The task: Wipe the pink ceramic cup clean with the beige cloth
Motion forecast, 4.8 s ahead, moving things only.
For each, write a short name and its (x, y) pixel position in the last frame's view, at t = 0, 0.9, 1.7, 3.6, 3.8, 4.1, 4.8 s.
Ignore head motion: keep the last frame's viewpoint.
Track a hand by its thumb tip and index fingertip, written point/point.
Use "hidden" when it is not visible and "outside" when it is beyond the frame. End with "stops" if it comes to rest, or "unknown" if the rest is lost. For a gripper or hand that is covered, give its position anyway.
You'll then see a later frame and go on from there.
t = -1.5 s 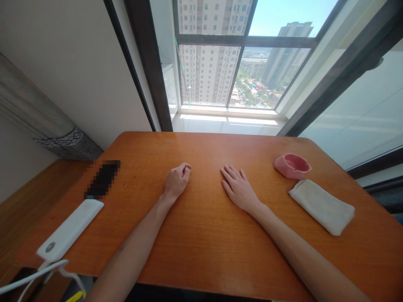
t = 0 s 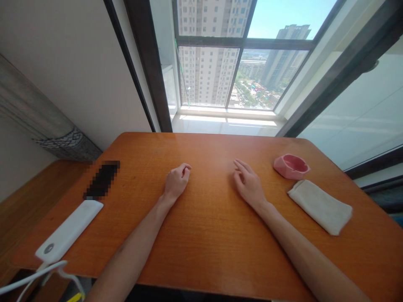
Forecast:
pink faceted ceramic cup: (292, 166) (289, 162) (211, 180) stops
beige cloth: (320, 206) (320, 206) (320, 206) (317, 202) (318, 201) (311, 186) (210, 178)
left hand: (187, 168)/(191, 169) (187, 169)/(191, 169) (187, 169)/(191, 170) (187, 169)/(191, 170) (187, 169)/(191, 170) (187, 169)/(192, 170) (193, 176)/(199, 177)
right hand: (237, 172)/(233, 161) (281, 166)/(285, 164) (220, 190)/(215, 192) (289, 196)/(297, 184) (299, 193)/(297, 186) (333, 185)/(314, 172) (205, 197)/(200, 176)

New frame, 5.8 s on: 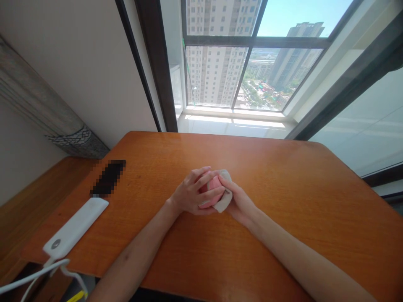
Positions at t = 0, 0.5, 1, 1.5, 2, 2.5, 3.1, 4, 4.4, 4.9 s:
pink faceted ceramic cup: (211, 191) (199, 188) (203, 187) (207, 182) (207, 192) (206, 192) (211, 189) (206, 192) (207, 192) (213, 184)
beige cloth: (224, 191) (218, 198) (208, 206) (226, 189) (227, 194) (212, 205) (231, 191) (221, 197) (211, 207) (233, 191)
left hand: (215, 212)/(220, 192) (194, 197)/(200, 173) (194, 178)/(206, 172) (202, 193)/(197, 161) (209, 205)/(211, 179) (198, 181)/(214, 177) (211, 209)/(203, 166) (200, 191)/(208, 174) (201, 181)/(215, 178) (208, 198)/(206, 165)
right hand: (219, 175)/(208, 176) (214, 208)/(213, 208) (212, 212)/(206, 213) (207, 192)/(216, 195) (214, 181)/(210, 184) (197, 220)/(208, 213) (211, 187)/(217, 191) (200, 215)/(218, 212) (202, 213)/(206, 212) (215, 179)/(220, 186)

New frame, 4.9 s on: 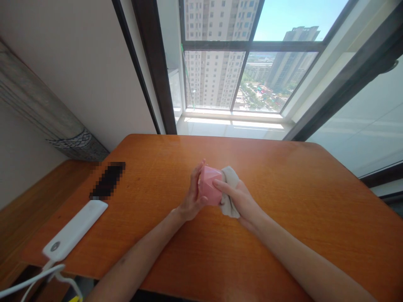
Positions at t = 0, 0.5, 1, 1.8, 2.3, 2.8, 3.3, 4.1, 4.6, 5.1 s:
pink faceted ceramic cup: (211, 185) (210, 193) (205, 197) (206, 195) (214, 196) (205, 194) (205, 195) (212, 196) (212, 197) (215, 196)
beige cloth: (230, 191) (229, 196) (209, 208) (222, 193) (232, 201) (223, 197) (211, 206) (229, 199) stops
left hand: (206, 199)/(204, 166) (216, 210)/(213, 182) (200, 183)/(218, 186) (191, 178)/(211, 168) (218, 221)/(215, 187) (201, 197)/(207, 176) (200, 180)/(216, 183) (218, 219)/(213, 183) (216, 220)/(217, 190) (220, 215)/(225, 187)
right hand: (213, 180)/(218, 187) (214, 178)/(209, 180) (192, 225)/(205, 219) (205, 206)/(218, 207) (218, 176)/(214, 181) (208, 194)/(218, 207) (201, 217)/(207, 216) (217, 178)/(213, 183) (217, 178)/(210, 182) (224, 179)/(210, 182)

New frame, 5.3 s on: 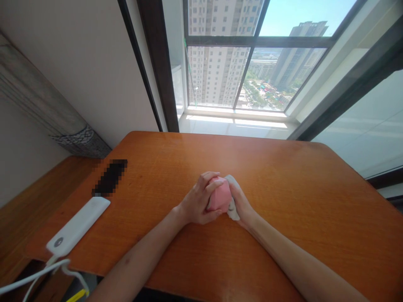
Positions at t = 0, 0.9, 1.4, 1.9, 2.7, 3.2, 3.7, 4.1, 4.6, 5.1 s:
beige cloth: (233, 200) (218, 214) (236, 196) (240, 205) (235, 203) (227, 206) (222, 211) (237, 200) (234, 201) (230, 197)
left hand: (225, 216)/(225, 182) (208, 184)/(221, 182) (228, 210)/(214, 168) (227, 227)/(227, 180) (225, 221)/(224, 183) (215, 197)/(220, 183) (208, 189)/(222, 178) (218, 207)/(216, 167) (224, 212)/(218, 174) (214, 197)/(217, 173)
right hand: (228, 182)/(217, 181) (205, 213)/(214, 220) (226, 188)/(225, 186) (230, 179)/(222, 187) (231, 181)/(220, 188) (209, 216)/(223, 219) (207, 213)/(218, 222) (229, 178)/(226, 183) (229, 176)/(220, 183) (211, 207)/(222, 209)

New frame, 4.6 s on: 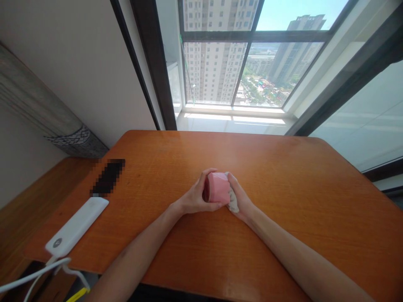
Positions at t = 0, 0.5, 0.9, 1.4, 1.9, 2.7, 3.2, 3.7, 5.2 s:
beige cloth: (232, 197) (228, 194) (221, 203) (228, 201) (236, 198) (232, 193) (221, 204) (229, 198) (232, 191)
left hand: (223, 208)/(216, 171) (212, 194)/(215, 170) (208, 190)/(215, 170) (213, 194)/(214, 166) (219, 211)/(215, 168) (215, 204)/(215, 171) (203, 186)/(217, 176) (204, 185)/(218, 173) (217, 203)/(214, 167)
right hand: (227, 173)/(219, 180) (209, 204)/(221, 205) (204, 209)/(214, 210) unknown

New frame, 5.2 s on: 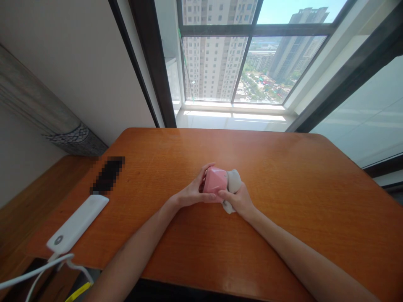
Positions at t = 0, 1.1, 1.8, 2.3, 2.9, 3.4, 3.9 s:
beige cloth: (232, 188) (224, 198) (237, 194) (233, 194) (231, 190) (222, 200) (226, 192)
left hand: (218, 199)/(214, 164) (205, 185)/(218, 169) (216, 202)/(214, 164) (217, 201)/(214, 164) (213, 196)/(215, 169) (206, 183)/(217, 175) (200, 182)/(215, 168)
right hand: (215, 191)/(219, 186) (206, 203)/(216, 207) (228, 172)/(223, 178) (225, 176)/(216, 174) (209, 200)/(215, 195) (207, 202)/(216, 206) (205, 203)/(216, 200)

